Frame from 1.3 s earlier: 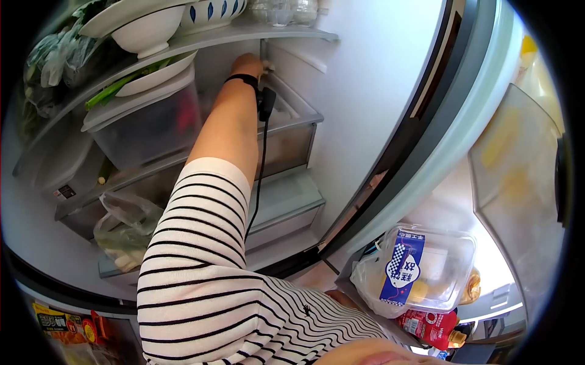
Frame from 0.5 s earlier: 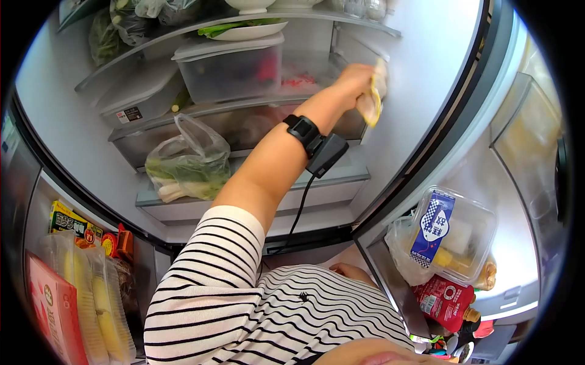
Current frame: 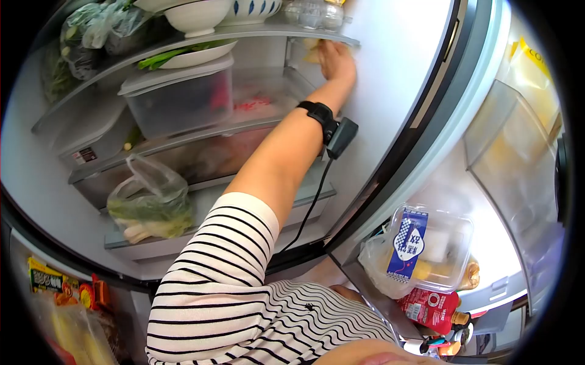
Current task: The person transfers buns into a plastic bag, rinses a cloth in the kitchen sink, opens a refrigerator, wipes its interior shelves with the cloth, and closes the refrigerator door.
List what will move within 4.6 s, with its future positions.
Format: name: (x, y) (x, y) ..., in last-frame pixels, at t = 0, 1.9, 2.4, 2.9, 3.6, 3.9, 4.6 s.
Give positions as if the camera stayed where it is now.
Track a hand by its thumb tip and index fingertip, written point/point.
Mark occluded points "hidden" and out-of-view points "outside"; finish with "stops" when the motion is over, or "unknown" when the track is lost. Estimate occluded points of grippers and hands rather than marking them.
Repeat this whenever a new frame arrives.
pale yellow cloth: (314, 50) hidden (298, 82) (306, 108) (250, 214) (273, 222) (251, 191)
left hand: (335, 40)/(327, 37) (269, 74)/(256, 76) (303, 76)/(291, 84) (313, 127)/(316, 113) (248, 208)/(245, 202) (270, 222)/(263, 210) (162, 234)/(128, 240)

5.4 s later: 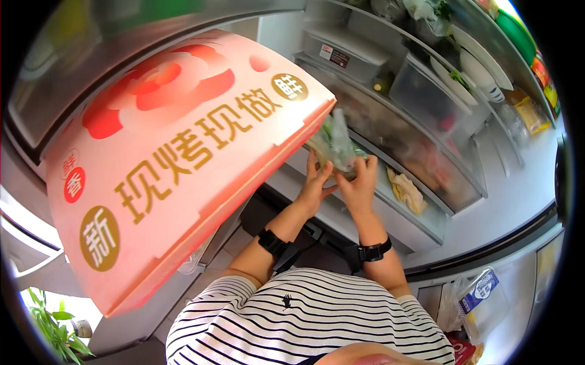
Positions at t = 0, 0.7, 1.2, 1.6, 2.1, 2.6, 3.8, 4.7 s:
pale yellow cloth: (407, 192) (407, 192) (407, 192) (407, 192) (407, 192) (407, 192) (397, 182) (313, 139)
clear plastic bag of green vegetables: (336, 144) (360, 65) (364, 56) (355, 55) (338, 38) (337, 15) hidden (333, 21)
left hand: (329, 162)/(315, 151) (353, 88)/(354, 76) (354, 66)/(358, 61) (346, 64)/(341, 52) (328, 44)/(330, 36) (329, 7)/(306, 17) (290, 231)/(295, 228) (230, 282)/(233, 276)
right hand: (341, 172)/(352, 163) (372, 178)/(388, 153) (374, 193)/(382, 175) (371, 194)/(379, 176) (368, 194)/(375, 177) (368, 196)/(372, 182) (380, 182)/(388, 170) (313, 158)/(309, 151)

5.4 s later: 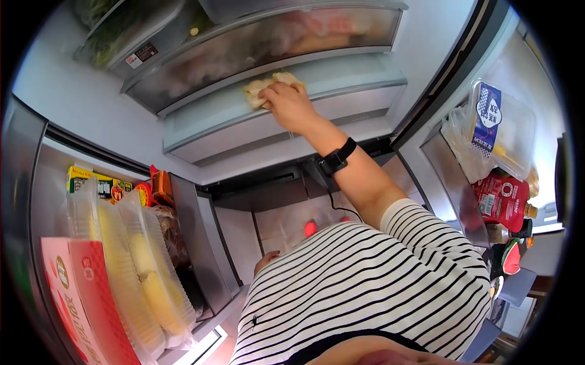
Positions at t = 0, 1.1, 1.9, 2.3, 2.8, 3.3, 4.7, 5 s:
pale yellow cloth: (267, 89) (300, 146) (318, 236) (384, 243) (429, 249) (441, 244) (409, 335) (411, 360)
dark gray fridge door with pink box and beer can: (91, 246) (91, 246) (73, 246) (69, 257) (129, 303) (193, 276) (411, 362) (411, 362)
dark gray fridge door with sauce bottles: (507, 132) (507, 132) (507, 132) (507, 132) (541, 146) (526, 129) (370, 67) (370, 67)
right hand: (276, 96)/(271, 91) (292, 155)/(286, 143) (318, 232)/(310, 228) (392, 239)/(393, 227) (441, 248)/(453, 233) (453, 240)/(465, 220) (414, 335)/(422, 324) (416, 360)/(422, 353)

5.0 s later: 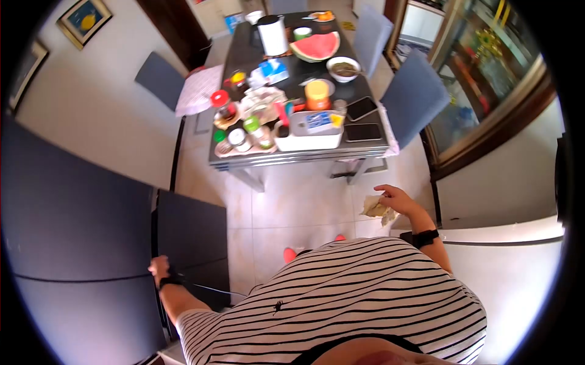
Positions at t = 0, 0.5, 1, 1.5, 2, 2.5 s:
pale yellow cloth: (378, 209) (443, 176) (476, 147) (467, 105) (444, 66) (421, 22)
left hand: (167, 254)/(166, 257) (414, 161)/(415, 165) (448, 86)/(449, 90) (446, 64)/(443, 65) (440, 43)/(435, 44) (402, 8)/(400, 9)
right hand: (381, 202)/(376, 190) (452, 170)/(448, 164) (485, 143)/(481, 142) (470, 101)/(467, 100) (447, 64)/(442, 61) (424, 21)/(421, 20)

